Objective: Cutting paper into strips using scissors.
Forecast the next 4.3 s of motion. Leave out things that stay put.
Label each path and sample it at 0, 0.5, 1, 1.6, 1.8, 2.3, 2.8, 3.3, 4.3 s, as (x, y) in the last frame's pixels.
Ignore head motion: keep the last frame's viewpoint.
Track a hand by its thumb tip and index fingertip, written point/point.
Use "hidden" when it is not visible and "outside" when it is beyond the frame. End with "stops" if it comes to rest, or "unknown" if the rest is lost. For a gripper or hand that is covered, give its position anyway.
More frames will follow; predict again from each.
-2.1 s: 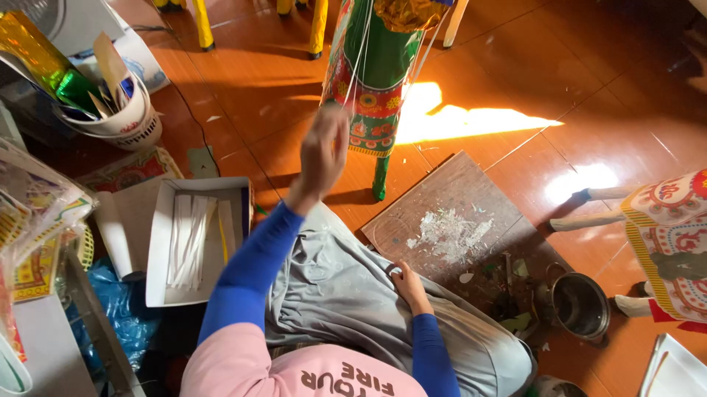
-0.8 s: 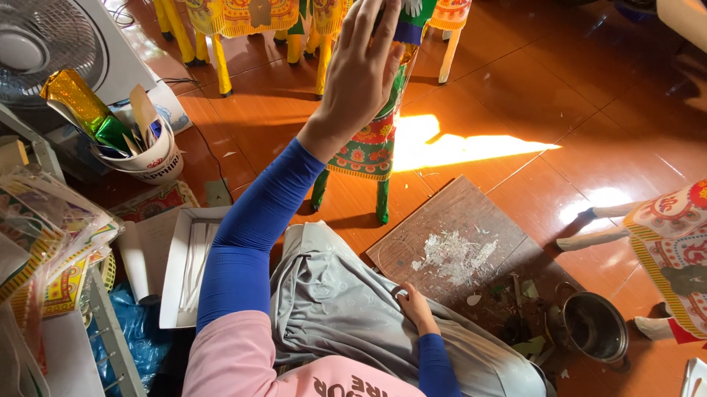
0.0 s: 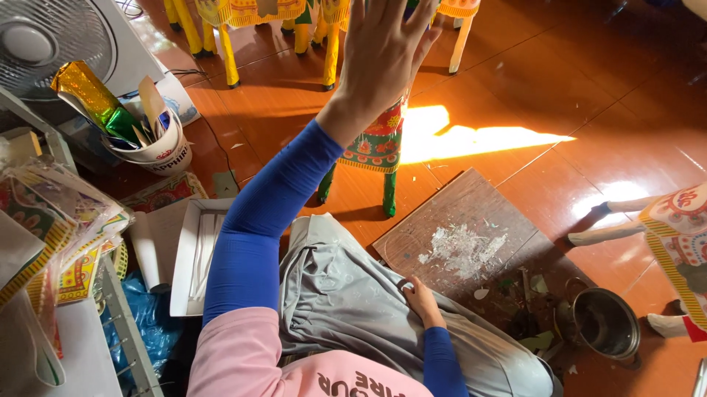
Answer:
white cardboard box of paper strips: (208, 258) (208, 258) (208, 258) (182, 210) (193, 210) (205, 194) (181, 184) (224, 175) (230, 178)
green scalloped paper cutout: hidden hidden hidden hidden (262, 236) (262, 236) (262, 236) (262, 236) (263, 251)
left hand: (435, 30)/outside (394, 157)/(399, 141) (203, 232)/(199, 233) (268, 249)/(255, 236) (267, 252)/(259, 234) (257, 239)/(260, 231) (208, 194)/(210, 193) (234, 215)/(238, 206) (251, 255)/(255, 243)
right hand: (403, 287)/(405, 279) (403, 285)/(405, 276) (407, 271)/(412, 273) (406, 271)/(409, 268) (406, 271)/(410, 268) (408, 271)/(411, 267) (406, 266)/(410, 263) stops

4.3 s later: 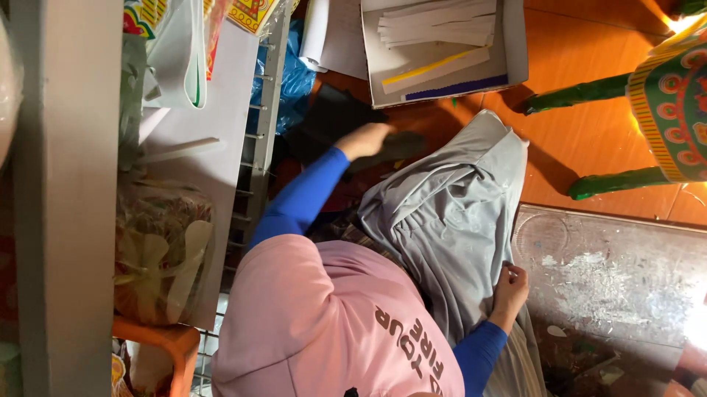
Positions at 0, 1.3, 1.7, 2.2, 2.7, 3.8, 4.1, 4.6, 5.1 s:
green scalloped paper cutout: (395, 148) (343, 103) (329, 111) stops
large white paper sheet: hidden hidden hidden hidden outside (597, 265) (589, 284) (574, 278) (555, 282)
left hand: (380, 141)/(391, 132) (366, 159)/(371, 136) (369, 139)/(371, 139) outside outside (544, 156)/(563, 153) (562, 197)/(568, 209) (539, 232)/(545, 225) (531, 228)/(536, 225)
right hand: (504, 265)/(508, 266) (501, 266)/(504, 266) (501, 265)/(504, 267) (500, 266)/(504, 267) (489, 268)/(496, 267) (522, 285)/(507, 262) (522, 294)/(526, 277) (519, 294)/(527, 282) (510, 295)/(513, 288)

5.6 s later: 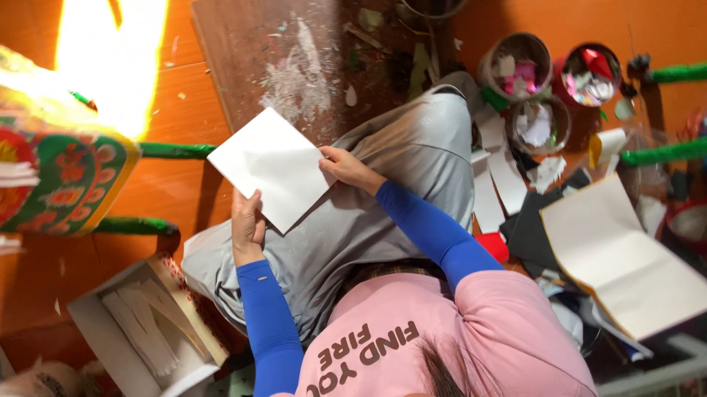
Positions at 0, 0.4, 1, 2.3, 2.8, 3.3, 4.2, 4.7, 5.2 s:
large white paper sheet: (273, 169) (217, 248) outside outside stops
small folded white paper: hidden hidden hidden hidden outside (211, 296) (291, 247) (294, 244) (287, 231)
left hand: (260, 193)/(249, 172) (216, 273)/(193, 244) outside outside outside (187, 282)/(185, 272) (261, 271)/(261, 254) (267, 290)/(270, 270) (292, 237)/(302, 235)
right hand: (320, 162)/(312, 160) (311, 169)/(316, 177) (325, 167)/(326, 167) (357, 142)/(360, 144) (358, 157)/(359, 157) (261, 224)/(258, 225) (307, 217)/(292, 219) (314, 215)/(310, 218) (294, 204)/(278, 210)

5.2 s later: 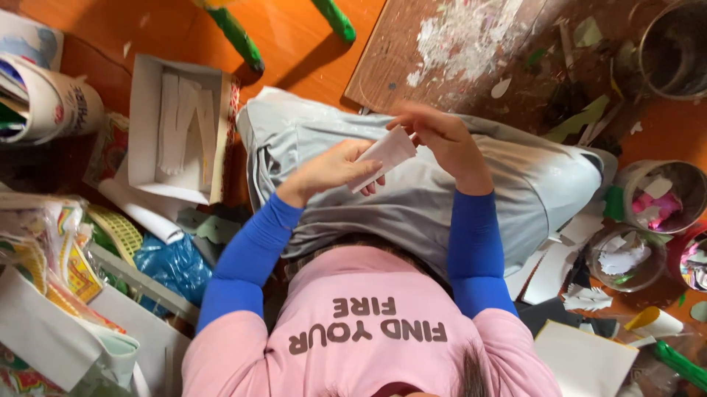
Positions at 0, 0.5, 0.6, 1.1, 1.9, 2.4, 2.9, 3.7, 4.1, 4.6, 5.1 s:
small folded white paper: (382, 158) (389, 149) (389, 145) (389, 144) (387, 154) (401, 144) (405, 149) (417, 158) (402, 162) (406, 177) (401, 226)
red-handled scissors: (591, 132) (591, 132) (591, 132) (591, 132) (591, 132) (591, 132) (591, 132) (591, 132) (591, 132) (617, 136) (674, 157)
left hand: (382, 166)/(386, 172) (387, 145)/(393, 141) (383, 140)/(391, 139) (382, 136)/(391, 137) (383, 136)/(386, 137) (379, 150)/(376, 155) (379, 154)/(376, 157) (421, 152)/(427, 159) (406, 150)/(414, 154) (409, 168)/(417, 174) (391, 228)/(394, 230)
right hand: (410, 141)/(395, 134) (398, 134)/(400, 133) (399, 132)/(401, 131) (402, 119)/(404, 119) (393, 128)/(393, 126) (411, 110)/(418, 118) (419, 115)/(426, 120) (489, 136)/(483, 124) (634, 140)/(632, 140) (617, 139)/(637, 145) (700, 161)/outside

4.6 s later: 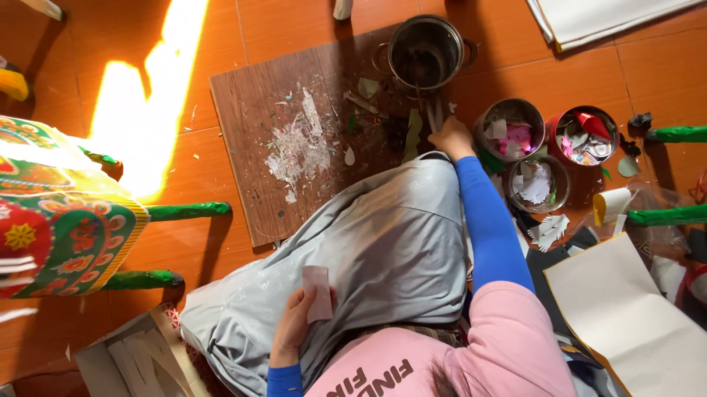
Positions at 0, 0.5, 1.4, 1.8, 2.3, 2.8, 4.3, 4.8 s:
small folded white paper: (317, 293) (342, 335) (231, 318) (222, 304) (242, 291) (179, 300) (194, 296) (213, 305)
red-handled scissors: (437, 124) (468, 120) (259, 307) (292, 239) (292, 238) (281, 260) (278, 280) (281, 271)
left hand: (312, 287)/(324, 282) (334, 346)/(342, 342) (226, 317)/(239, 302) (205, 319)/(218, 289) (185, 318)/(204, 300) (202, 311)/(210, 310) (213, 307)/(215, 303) (226, 304)/(227, 296)
right hand: (431, 135)/(446, 127) (468, 124)/(480, 122) (267, 335)/(241, 324) (270, 302)/(263, 281) (266, 300)/(265, 274) (265, 300)/(259, 293) (270, 326)/(264, 321) (264, 318)/(255, 312)

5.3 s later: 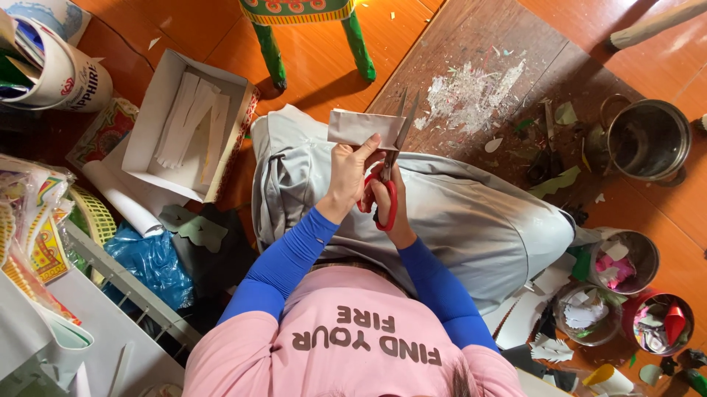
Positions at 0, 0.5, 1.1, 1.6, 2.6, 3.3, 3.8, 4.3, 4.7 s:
small folded white paper: (366, 129) (363, 118) (375, 108) (378, 110) (382, 129) (379, 141) (376, 126) (381, 134) (385, 139)
red-handled scissors: (391, 158) (388, 159) (382, 160) (379, 162) (380, 165) (383, 159) (373, 162) (375, 162) (380, 156)
left hand: (377, 137)/(376, 149) (375, 133)/(373, 139) (374, 132)/(364, 115) (366, 135)/(358, 110) (373, 136)/(375, 140) (368, 129)/(370, 131) (363, 111)/(360, 123) (370, 125)/(365, 131) (373, 125)/(364, 137)
right hand: (376, 180)/(373, 166) (373, 184)/(372, 167) (367, 190)/(367, 177) (369, 191)/(370, 184) (371, 188)/(367, 178) (368, 184)/(364, 174) (366, 192)/(361, 183) (369, 189)/(366, 181) (372, 187)/(370, 179)

